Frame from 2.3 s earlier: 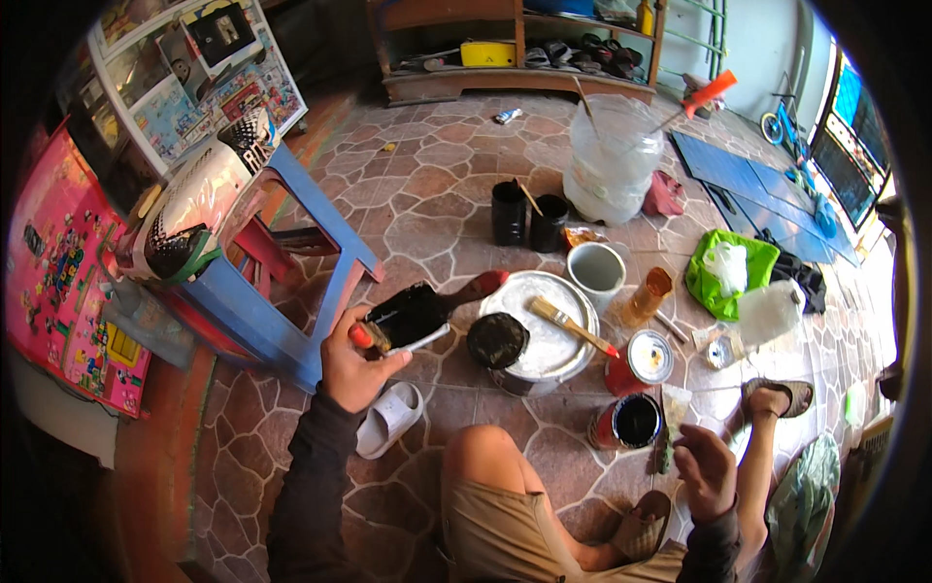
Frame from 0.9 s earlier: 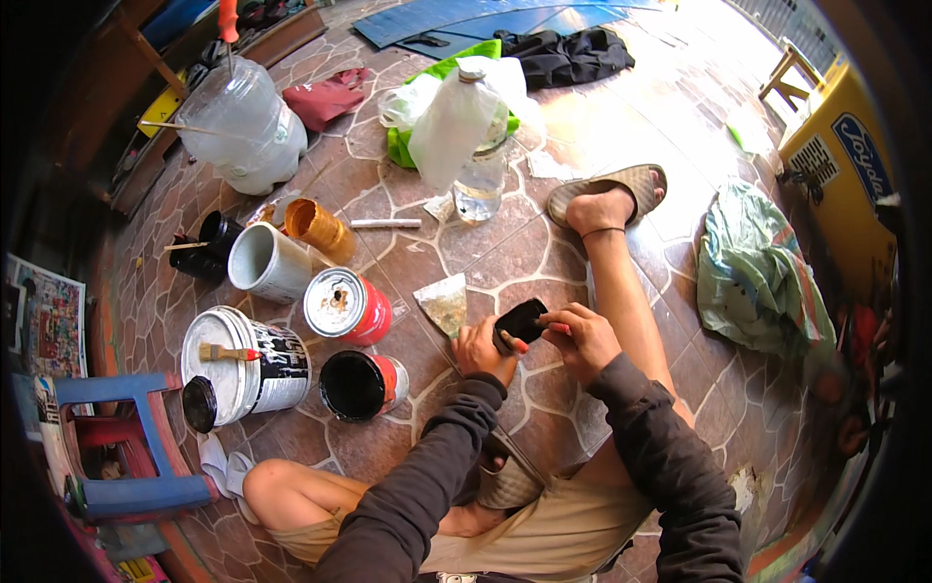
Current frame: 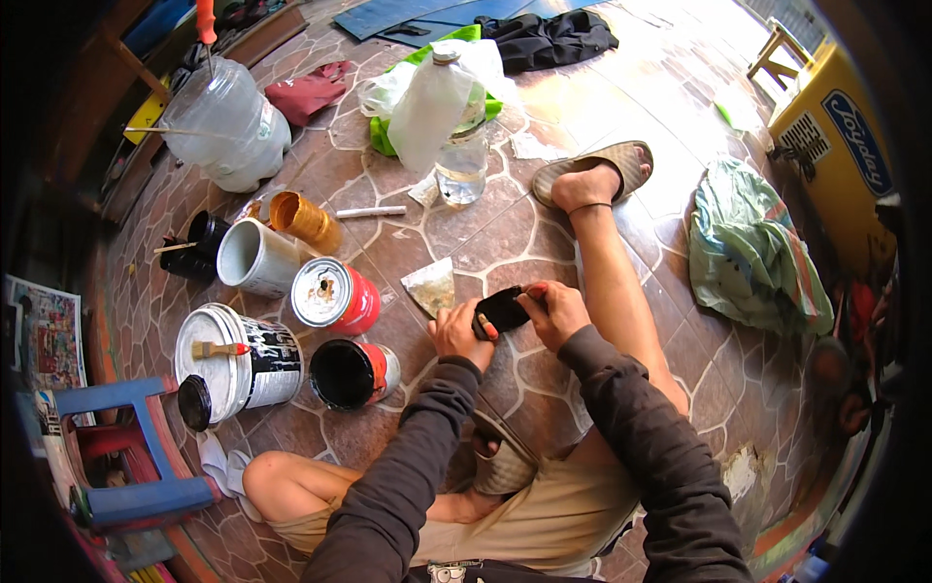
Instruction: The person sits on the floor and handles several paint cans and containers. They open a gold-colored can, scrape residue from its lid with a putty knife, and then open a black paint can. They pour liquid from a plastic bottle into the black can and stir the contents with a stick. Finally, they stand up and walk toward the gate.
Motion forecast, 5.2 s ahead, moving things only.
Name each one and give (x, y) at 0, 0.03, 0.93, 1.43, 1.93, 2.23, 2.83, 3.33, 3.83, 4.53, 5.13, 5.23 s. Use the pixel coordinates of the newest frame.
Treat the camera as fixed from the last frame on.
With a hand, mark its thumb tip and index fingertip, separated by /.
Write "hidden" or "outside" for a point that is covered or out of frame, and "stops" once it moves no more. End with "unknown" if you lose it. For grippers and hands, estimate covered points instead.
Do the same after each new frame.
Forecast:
paintbrush with red-tipped handle: (530, 294) (528, 294) (523, 304) (504, 315) (528, 292) (528, 292) (508, 296) (535, 289) (530, 289) (507, 305) (491, 329) (487, 329)
right hand: (521, 298)/(526, 294) (520, 299)/(524, 295) (517, 319)/(512, 307) (504, 326)/(497, 313) (519, 293)/(524, 290) (521, 293)/(525, 287) (509, 302)/(515, 296) (528, 288)/(529, 279) (526, 293)/(526, 280) (513, 309)/(511, 301) (495, 333)/(490, 320) (489, 338)/(484, 324)

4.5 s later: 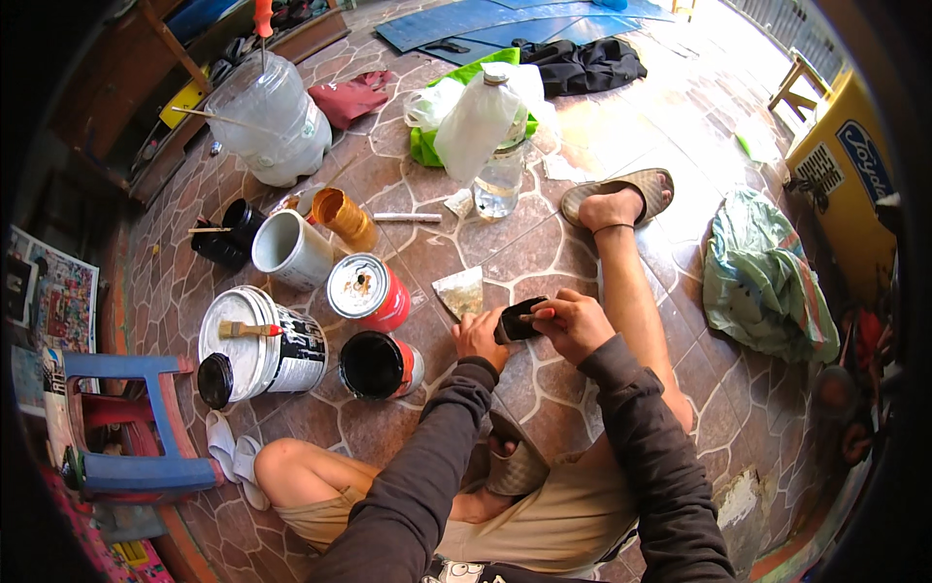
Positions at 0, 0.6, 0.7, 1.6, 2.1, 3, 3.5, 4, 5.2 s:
small black-stained plastic paint tub: (521, 319) (522, 315) (518, 315) (492, 323) (484, 331) stops
paintbrush with red-tipped handle: (536, 315) (518, 337) (515, 337) (477, 358) (470, 371) (476, 364) stops
clear plastic bottle with blue neck: (498, 152) (498, 152) (498, 152) (498, 152) (498, 152) (498, 152) (498, 142) (504, 289) (426, 442)
clear plastic bag: (475, 127) (475, 127) (475, 127) (475, 127) (475, 127) (475, 127) (476, 123) (343, 374) (276, 360)
left hand: (514, 347)/(507, 311) (512, 337)/(502, 311) (506, 337)/(495, 313) (482, 349)/(464, 336) (487, 374)/(459, 347) (488, 408)/(474, 408) (464, 449)/(447, 448) (427, 330)/(294, 220) (238, 364)/(245, 357)
right hand: (538, 321)/(537, 314) (519, 343)/(515, 331) (514, 348)/(510, 334) (472, 357)/(473, 338) (472, 376)/(468, 341) (538, 327)/(551, 309) (473, 162)/(525, 123) (502, 361)/(512, 237) (465, 471)/(466, 382)

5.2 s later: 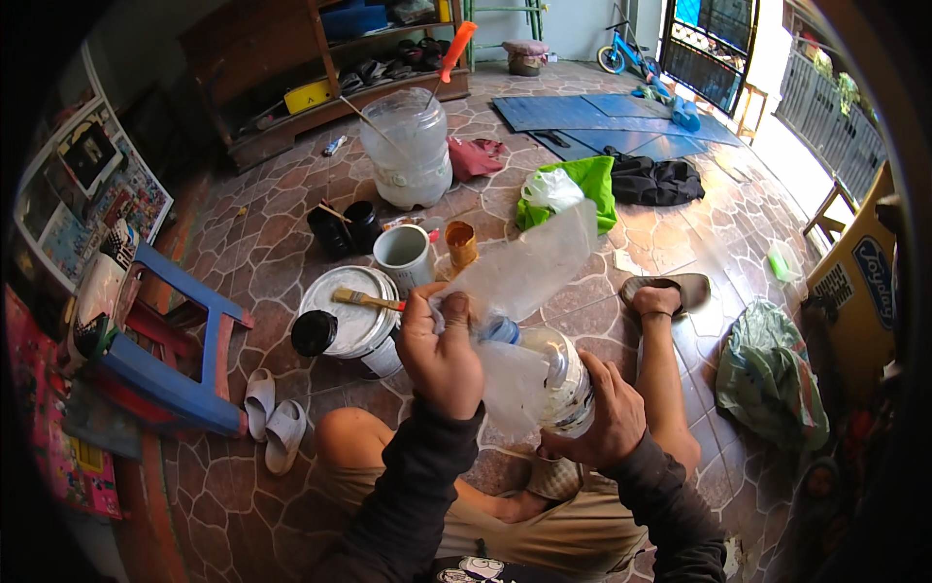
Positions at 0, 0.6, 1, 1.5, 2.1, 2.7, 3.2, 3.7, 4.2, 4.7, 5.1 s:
small black-stained plastic paint tub: (553, 364) (553, 364) (553, 364) (553, 364) (551, 364) (561, 336) stops
paintbrush with red-tipped handle: (546, 382) (546, 382) (546, 382) (546, 382) (542, 384) (552, 353) stops
paintbrush with orange-tipped handle: (536, 375) (536, 375) (536, 375) (536, 375) (531, 376) (543, 347) stops
clear plastic bottle with blue neck: (553, 382) (640, 325) (638, 317) (634, 275) (629, 305) (637, 299) (640, 310) stops
clear plastic bag: (517, 284) (258, 416) (290, 452) (287, 443) stops
putty knife with green handle: (518, 353) (518, 353) (518, 353) (518, 353) (518, 353) (518, 353) (518, 346) (516, 347) (518, 330) stops
left hand: (454, 290)/(457, 289) (233, 411)/(224, 412) (320, 469)/(312, 462) (485, 442)/(464, 409) (543, 389)/(530, 361) (553, 364)/(542, 335) (549, 387)/(534, 354) (525, 397)/(528, 376) (531, 414)/(542, 395) stops
right hand: (550, 433)/(584, 349) (624, 364)/(666, 305) (617, 348)/(657, 297) (616, 319)/(652, 259) (639, 324)/(619, 283) (647, 317)/(628, 282) (656, 334)/(636, 295) (651, 324)/(631, 298) stops

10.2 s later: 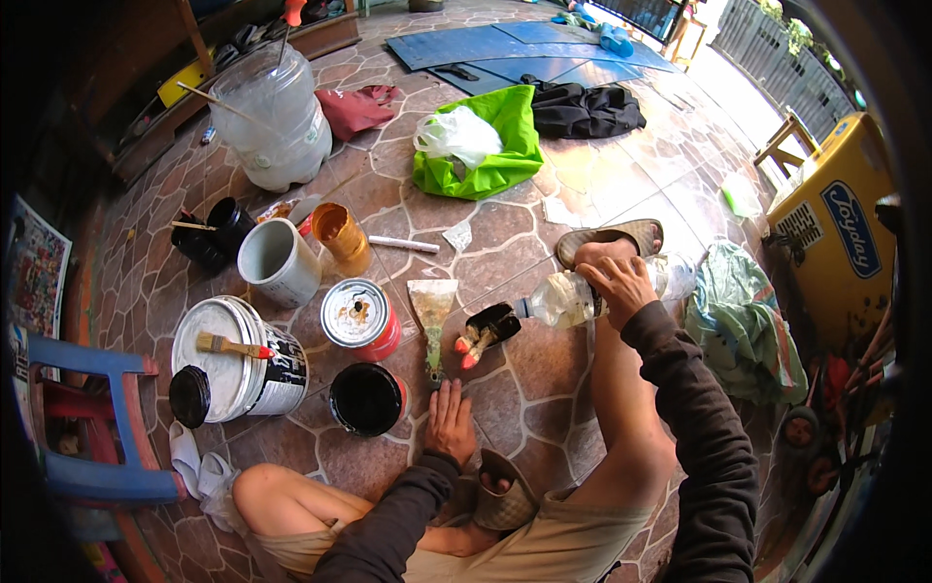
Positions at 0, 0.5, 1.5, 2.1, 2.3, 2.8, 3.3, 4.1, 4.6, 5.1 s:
clear plastic bottle with blue neck: (596, 293) (593, 292) (582, 281) (510, 487) (392, 538) (383, 500) (387, 502) (387, 502) (387, 502) hidden
clear plastic bag: (218, 501) (218, 501) (218, 501) (218, 501) (218, 501) hidden hidden hidden (147, 521) (317, 458)
left hand: (466, 416)/(467, 398) (466, 415)/(467, 398) (486, 422)/(488, 414) (306, 490)/(303, 501) (215, 484)/(206, 489) (272, 483)/(250, 490) (290, 451)/(261, 443) (335, 505)/(310, 484) (211, 576)/(192, 560) (234, 524)/(228, 464)
right hand: (610, 295)/(581, 267) (615, 297)/(580, 263) (604, 318)/(599, 255) (514, 492)/(533, 367) (442, 537)/(433, 428) (405, 503)/(406, 437) (405, 521)/(419, 428) (458, 524)/(473, 486) outside (473, 553)/(430, 530)

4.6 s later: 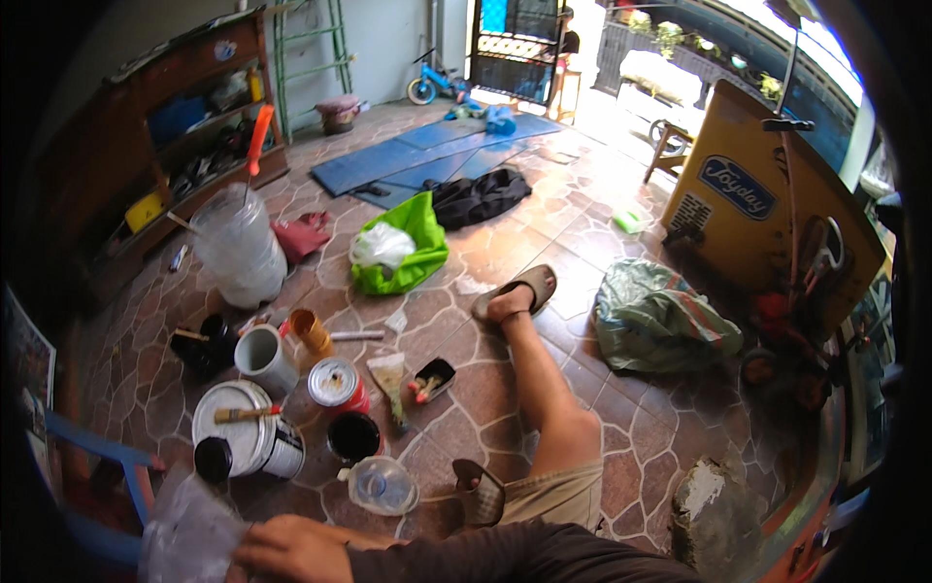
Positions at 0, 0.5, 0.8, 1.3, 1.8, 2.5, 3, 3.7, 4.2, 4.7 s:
clear plastic bag: (189, 532) (317, 447) (382, 431) (368, 476) stops
yellow rubber band: hidden (415, 406) (441, 442) (378, 431) (379, 440) (383, 458) (413, 491) (390, 477) (384, 503) hidden
left hand: (254, 544)/(237, 536) (283, 458)/(278, 428) (383, 473)/(376, 450) (370, 543)/(349, 539) (408, 476)/(373, 451) (388, 492)/(358, 466) (396, 517)/(412, 529) (337, 477)/(362, 484) (335, 491)/(347, 496) (362, 505)/(326, 459)
right hand: outside/(233, 561) (417, 418)/(396, 422) (451, 446)/(446, 457) (388, 444)/(393, 449) (382, 447)/(379, 449) (394, 473)/(385, 459) (419, 472)/(415, 473) (409, 490)/(396, 471) (415, 495)/(410, 502) (408, 472)/(389, 448)

